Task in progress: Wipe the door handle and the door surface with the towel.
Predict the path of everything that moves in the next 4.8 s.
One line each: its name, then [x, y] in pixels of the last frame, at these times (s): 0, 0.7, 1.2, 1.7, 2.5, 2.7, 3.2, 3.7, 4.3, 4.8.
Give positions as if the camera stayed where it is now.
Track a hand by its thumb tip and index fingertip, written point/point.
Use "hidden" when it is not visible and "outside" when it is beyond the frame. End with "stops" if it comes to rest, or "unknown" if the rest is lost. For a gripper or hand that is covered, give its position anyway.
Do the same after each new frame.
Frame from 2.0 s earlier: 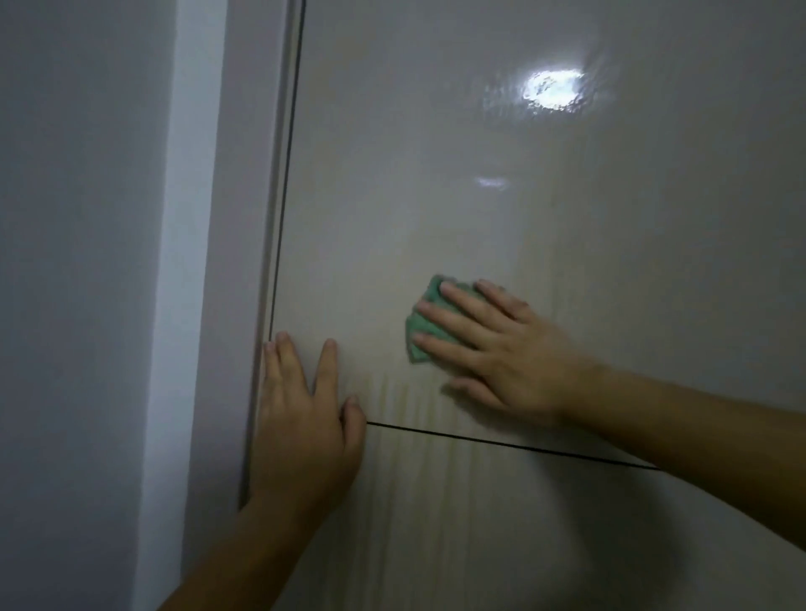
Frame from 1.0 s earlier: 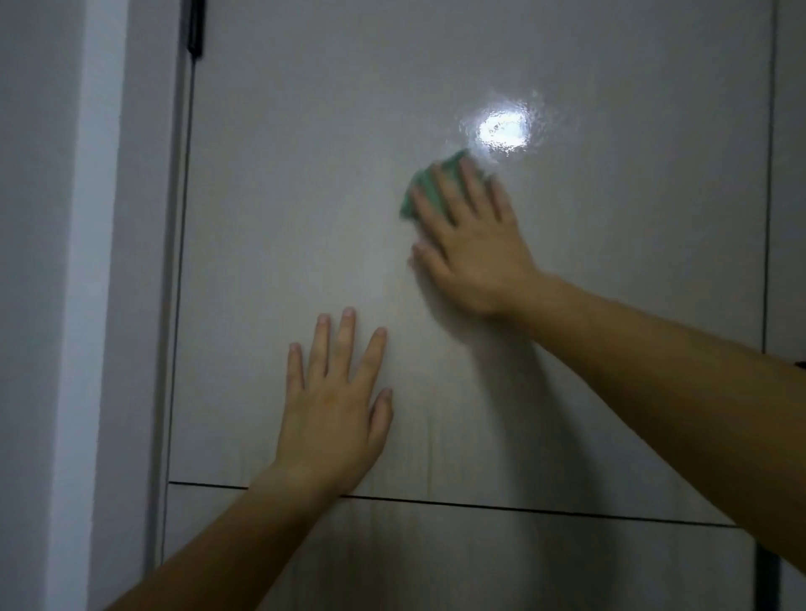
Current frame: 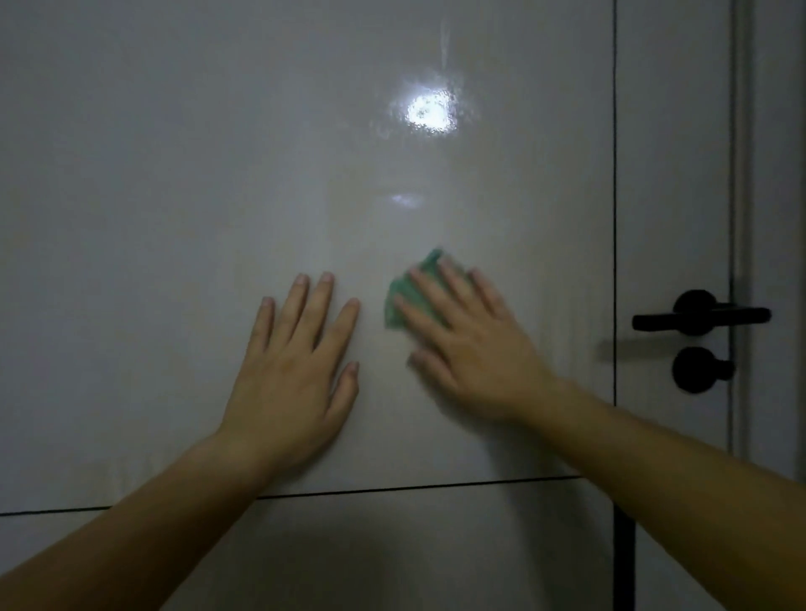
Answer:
green and red towel: [431, 295] [545, 326] [602, 392] [638, 321] [696, 426] [609, 447] [502, 453] [509, 298] [397, 360] [325, 419]
left hand: [353, 362]/[347, 300] [443, 375]/[437, 315] [493, 397]/[481, 332] [503, 402]/[488, 335] [486, 440]/[481, 374] [485, 439]/[485, 372] [412, 431]/[404, 364] [385, 428]/[379, 362] [318, 410]/[318, 346] [204, 420]/[194, 355]
right hand: [415, 344]/[405, 286] [501, 370]/[525, 308] [559, 426]/[588, 373] [594, 361]/[630, 307] [647, 444]/[691, 408] [554, 478]/[598, 429] [482, 506]/[475, 444] [475, 343]/[491, 283] [373, 419]/[371, 352] [314, 484]/[294, 420]

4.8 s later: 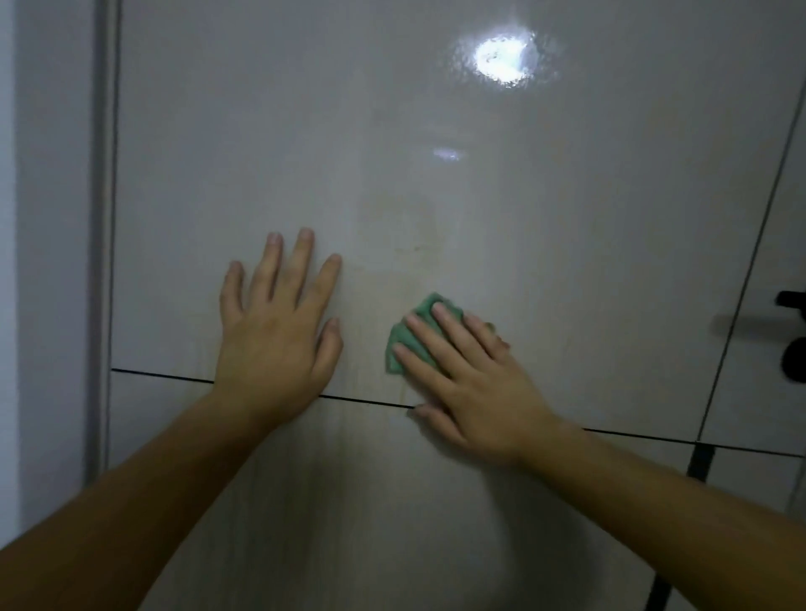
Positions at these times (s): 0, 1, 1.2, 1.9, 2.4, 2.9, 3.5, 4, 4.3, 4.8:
green and red towel: [435, 340] [254, 257] [203, 287] [290, 346] [533, 389] [517, 340] [714, 365] [715, 410] [611, 438] [770, 477]
left hand: [330, 318]/[322, 255] [182, 395]/[159, 330] [174, 415]/[154, 350] [173, 432]/[159, 368] [272, 432]/[269, 366] [340, 441]/[342, 377] [446, 484]/[450, 418] [476, 497]/[474, 431] [475, 503]/[472, 432] [498, 522]/[492, 450]
right hand: [417, 398]/[405, 336] [242, 319]/[227, 254] [202, 345]/[172, 289] [269, 404]/[260, 341] [481, 411]/[527, 370] [473, 378]/[506, 324] [664, 380]/[707, 347] [663, 422]/[714, 394] [573, 472]/[602, 421] [723, 488]/[770, 466]

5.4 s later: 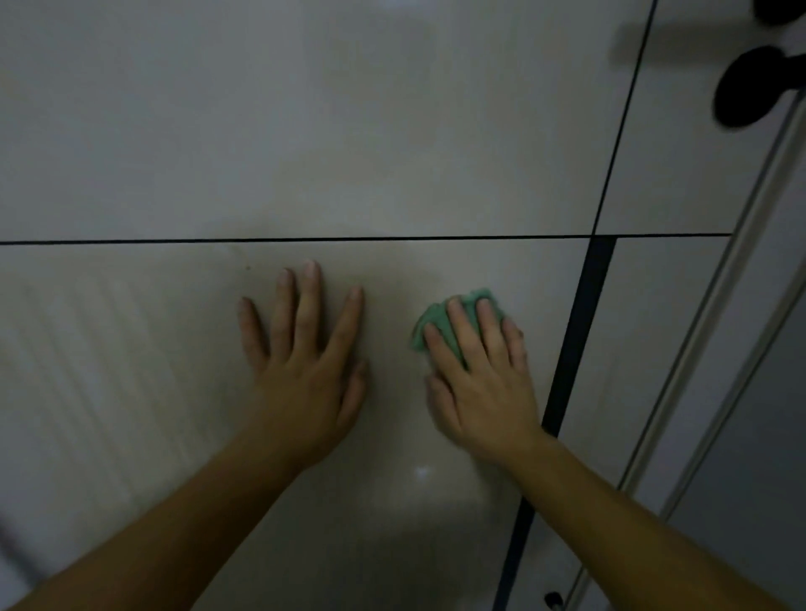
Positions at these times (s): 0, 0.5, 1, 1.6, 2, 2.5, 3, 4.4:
green and red towel: [460, 326] [481, 260] [626, 316] [635, 411] [585, 405] [388, 354] [336, 287] [262, 307]
left hand: [363, 354]/[347, 285] [369, 365]/[358, 290] [431, 387]/[439, 320] [441, 388]/[439, 320] [431, 392]/[436, 323] [308, 389]/[292, 316] [244, 381]/[214, 308] [176, 390]/[107, 341]
right hand: [428, 370]/[431, 312] [442, 306]/[460, 245] [575, 331]/[629, 308] [609, 393]/[652, 409] [537, 414]/[593, 394] [373, 399]/[348, 351] [318, 341]/[302, 278] [262, 367]/[230, 307]

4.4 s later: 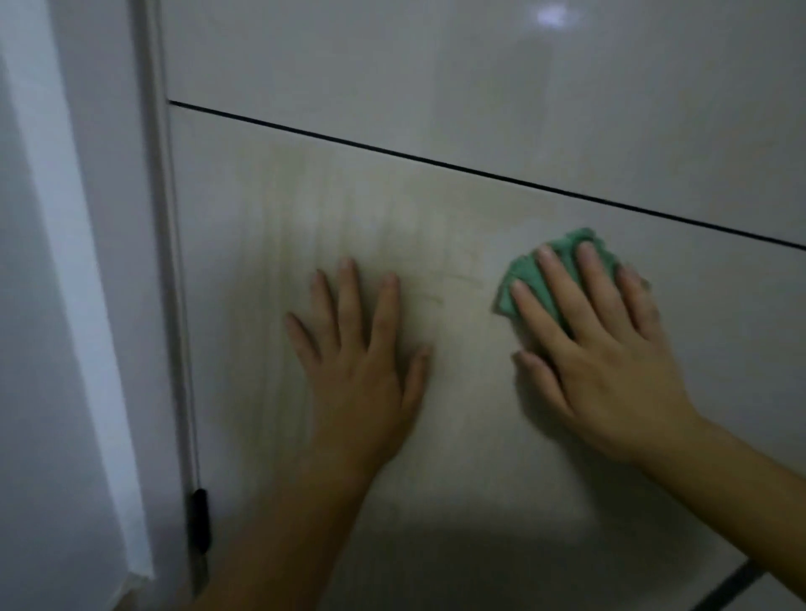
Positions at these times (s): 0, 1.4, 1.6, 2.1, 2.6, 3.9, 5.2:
green and red towel: [560, 280] [271, 247] [320, 300] [368, 319] [442, 327] [323, 407] [305, 385]
left hand: [422, 341]/[383, 272] [250, 363]/[211, 301] [267, 380]/[238, 323] [395, 362]/[358, 301] [473, 363]/[458, 305] [361, 427]/[329, 387] [344, 398]/[292, 367]
right hand: [524, 343]/[528, 270] [290, 294]/[241, 252] [332, 351]/[292, 306] [468, 395]/[433, 341] [542, 371]/[527, 304] [411, 416]/[386, 358] [481, 430]/[463, 373]

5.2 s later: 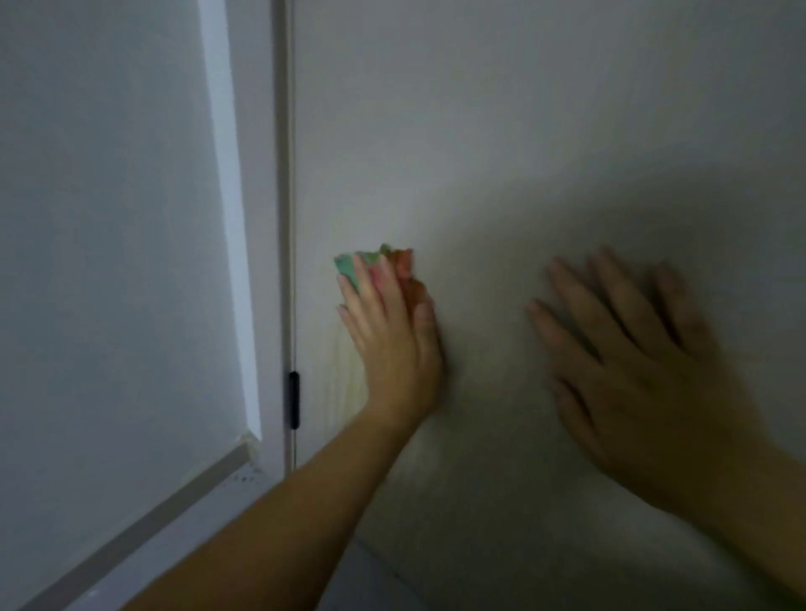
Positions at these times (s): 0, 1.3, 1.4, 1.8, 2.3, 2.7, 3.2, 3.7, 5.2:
green and red towel: [380, 277] [353, 377] [378, 413] [336, 408] [347, 454] [334, 462] [331, 497] [363, 472] [478, 445]
left hand: [415, 298]/[372, 259] [388, 390]/[345, 362] [422, 427]/[371, 396] [366, 413]/[324, 397] [375, 455]/[331, 443] [348, 454]/[319, 452] [337, 492]/[324, 492] [381, 467]/[351, 459] [508, 479]/[477, 424]
right hand: [562, 363]/[553, 290] [442, 394]/[434, 336] [441, 403]/[432, 344] [424, 440]/[412, 386] [382, 442]/[376, 391] [374, 448]/[372, 399] [368, 457]/[368, 413] [397, 454]/[388, 421] [562, 506]/[546, 447]

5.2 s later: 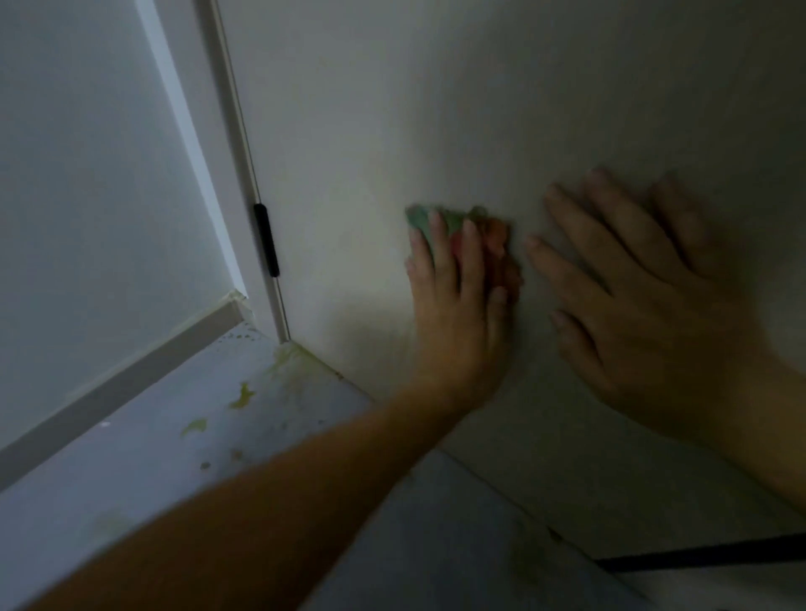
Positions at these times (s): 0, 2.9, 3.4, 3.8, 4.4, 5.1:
green and red towel: [465, 248] [612, 185] [757, 90] [740, 189] outside outside
left hand: [499, 286]/[464, 221] [650, 247]/[623, 148] [777, 192]/outside [732, 283]/outside [663, 200]/outside [625, 16]/outside
right hand: [560, 291]/[547, 225] [727, 343]/[720, 244] outside outside [733, 353]/[728, 251] outside

